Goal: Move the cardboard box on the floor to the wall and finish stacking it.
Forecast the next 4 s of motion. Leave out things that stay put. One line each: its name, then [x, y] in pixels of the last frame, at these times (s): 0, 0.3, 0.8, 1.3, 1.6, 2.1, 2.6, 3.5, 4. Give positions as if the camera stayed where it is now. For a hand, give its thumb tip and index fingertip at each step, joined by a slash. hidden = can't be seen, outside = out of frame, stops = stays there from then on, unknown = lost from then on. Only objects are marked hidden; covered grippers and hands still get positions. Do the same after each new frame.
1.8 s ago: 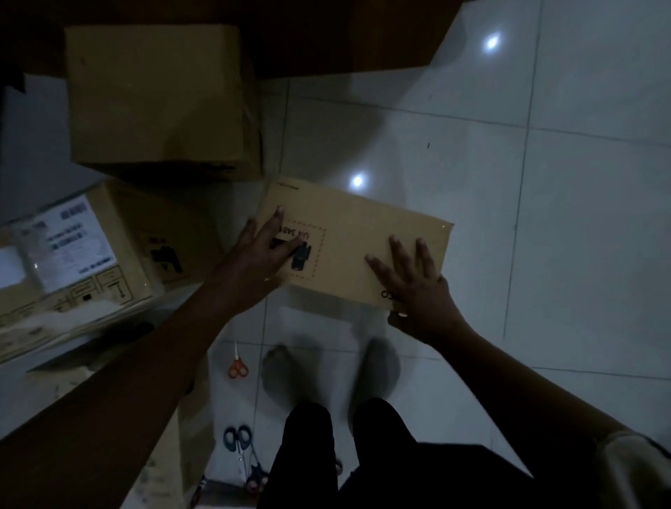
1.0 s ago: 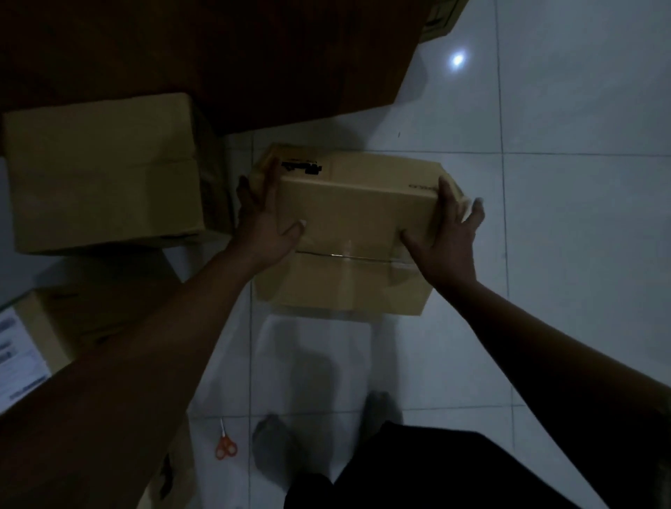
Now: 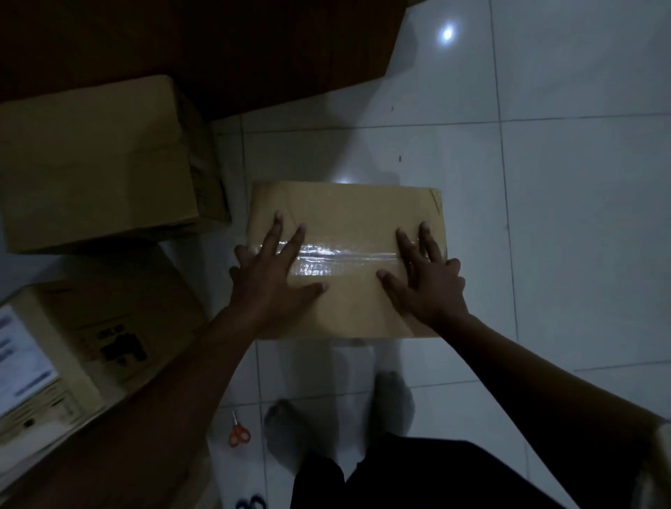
plain cardboard box with clear tape: [346, 260] [313, 272] hidden hidden hidden hidden hidden hidden hidden
left hand: [327, 283]/[303, 221] [296, 288]/[247, 216] unknown
right hand: [379, 270]/[404, 225] [361, 275]/[389, 210] unknown

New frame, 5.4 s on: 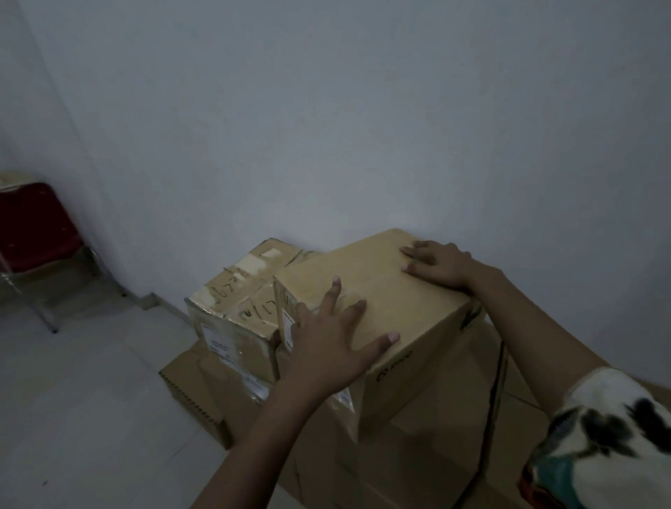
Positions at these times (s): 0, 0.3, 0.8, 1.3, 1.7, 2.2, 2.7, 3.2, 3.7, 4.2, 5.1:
plain cardboard box with clear tape: [377, 320] [382, 320] [372, 327] [368, 330] [353, 339] [340, 322] [338, 311] [336, 315] [320, 305] [320, 305] hidden
left hand: [395, 337]/[367, 298] [388, 337]/[365, 298] [331, 301]/[320, 281] [331, 300]/[321, 271] [343, 351]/[322, 298] [325, 323]/[320, 281] [321, 312]/[319, 275] [321, 316]/[333, 292] [442, 415]/[464, 366] outside unknown
right hand: [400, 265]/[400, 249] [394, 271]/[396, 256] [342, 345]/[361, 305] [346, 381]/[358, 306] [392, 403]/[415, 314] [368, 375]/[407, 299] [355, 364]/[400, 292] [360, 359]/[390, 289] [447, 412]/[511, 367] outside unknown

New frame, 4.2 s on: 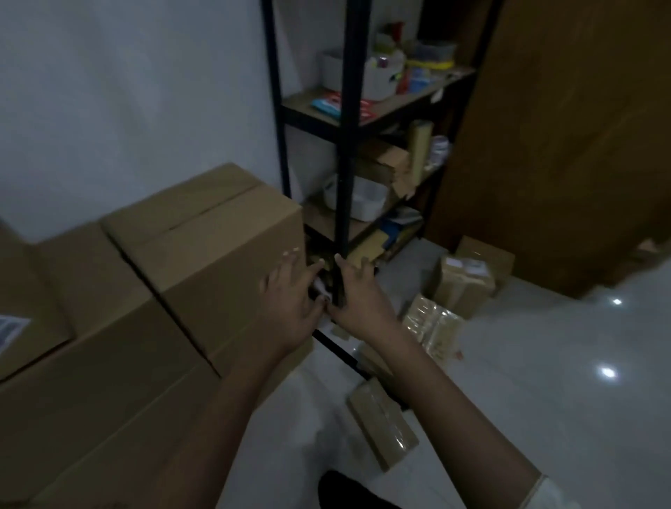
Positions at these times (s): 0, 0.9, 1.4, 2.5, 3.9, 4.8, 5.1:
cardboard box with handwritten numbers: [432, 327] [432, 327] [432, 327] [432, 327] [432, 328] [469, 258] [497, 211]
left hand: [324, 296]/[321, 267] [548, 344]/[536, 305] [541, 317]/[520, 284] [525, 287]/[499, 274] [446, 344]/[423, 341] [480, 267]/[447, 261] [515, 216]/[476, 207]
right hand: [319, 299]/[339, 252] [552, 335]/[556, 289] [547, 323]/[535, 286] [527, 276]/[502, 261] [448, 327]/[432, 318] [483, 261]/[465, 250] [501, 211]/[483, 196]

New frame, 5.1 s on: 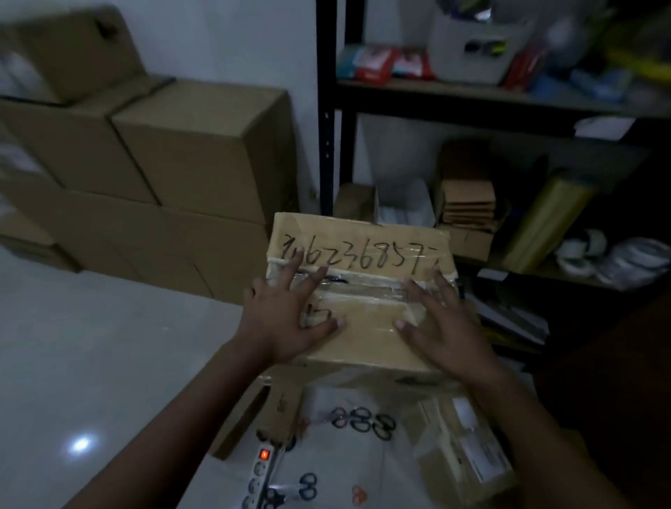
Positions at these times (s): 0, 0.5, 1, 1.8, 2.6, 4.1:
cardboard box with handwritten numbers: [359, 299] [305, 206] outside outside outside [101, 32]
left hand: [341, 319]/[325, 256] [268, 217]/[225, 130] outside outside outside [96, 15]/[97, 20]
right hand: [395, 320]/[403, 276] [367, 206]/[372, 142] [42, 156]/[76, 76] outside outside [135, 13]/[152, 9]

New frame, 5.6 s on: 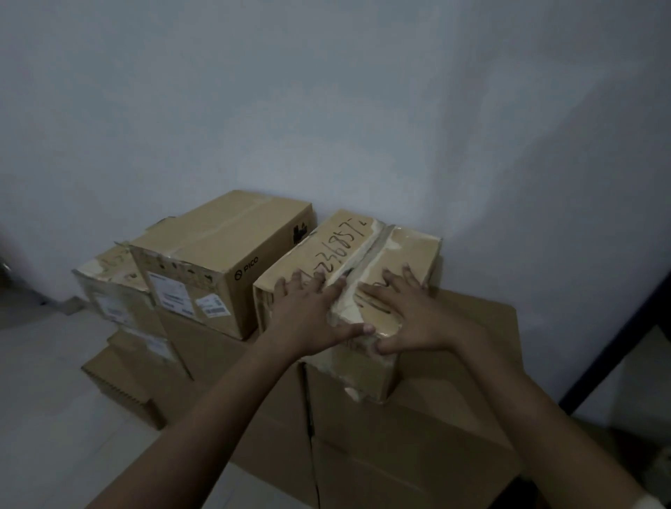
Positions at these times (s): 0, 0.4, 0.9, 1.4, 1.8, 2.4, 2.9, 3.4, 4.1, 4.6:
cardboard box with handwritten numbers: [351, 299] [343, 289] [326, 281] [322, 276] [316, 278] [288, 280] [288, 280] hidden hidden hidden
left hand: [370, 329]/[344, 272] [305, 314]/[282, 251] [283, 306]/[272, 255] [287, 298]/[273, 249] [281, 296]/[269, 249] [385, 344]/[402, 292] outside unknown
right hand: [372, 349]/[362, 281] [370, 330]/[351, 273] [355, 324]/[332, 273] [352, 318]/[331, 267] [335, 309]/[331, 263] [376, 349]/[403, 302] outside unknown

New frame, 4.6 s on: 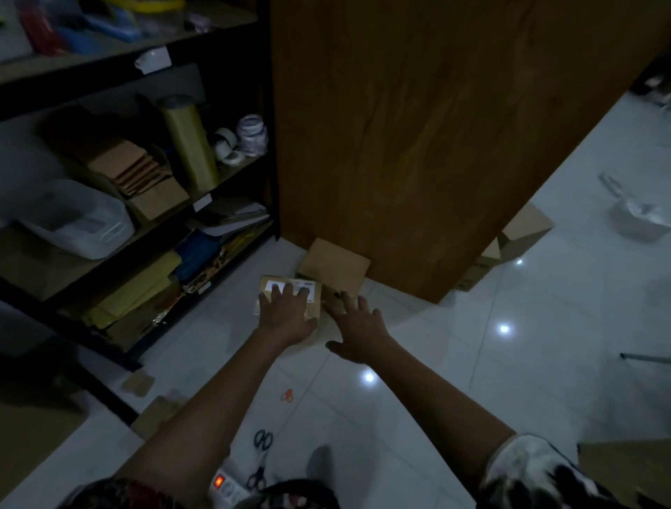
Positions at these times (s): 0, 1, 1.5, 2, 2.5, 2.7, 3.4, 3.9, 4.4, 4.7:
taped cardboard box with white shipping labels: [288, 304] [288, 304] [288, 304] [283, 328] [281, 348] [280, 359] [277, 370] [257, 354] [247, 299] [237, 287]
left hand: [317, 319]/[307, 286] [325, 251]/[306, 241] [306, 289]/[291, 283] [295, 309]/[278, 309] [292, 346]/[270, 333] [289, 361]/[264, 352] [283, 368]/[257, 371] [268, 350]/[232, 355] [267, 299]/[221, 300] [277, 280]/[211, 287]
right hand: [327, 342]/[326, 296] [324, 257]/[317, 234] [301, 297]/[289, 276] [292, 314]/[284, 302] [294, 344]/[278, 331] [299, 348]/[283, 333] [292, 351]/[273, 336] [271, 329]/[252, 317] [277, 270]/[249, 255] [280, 242]/[246, 224]

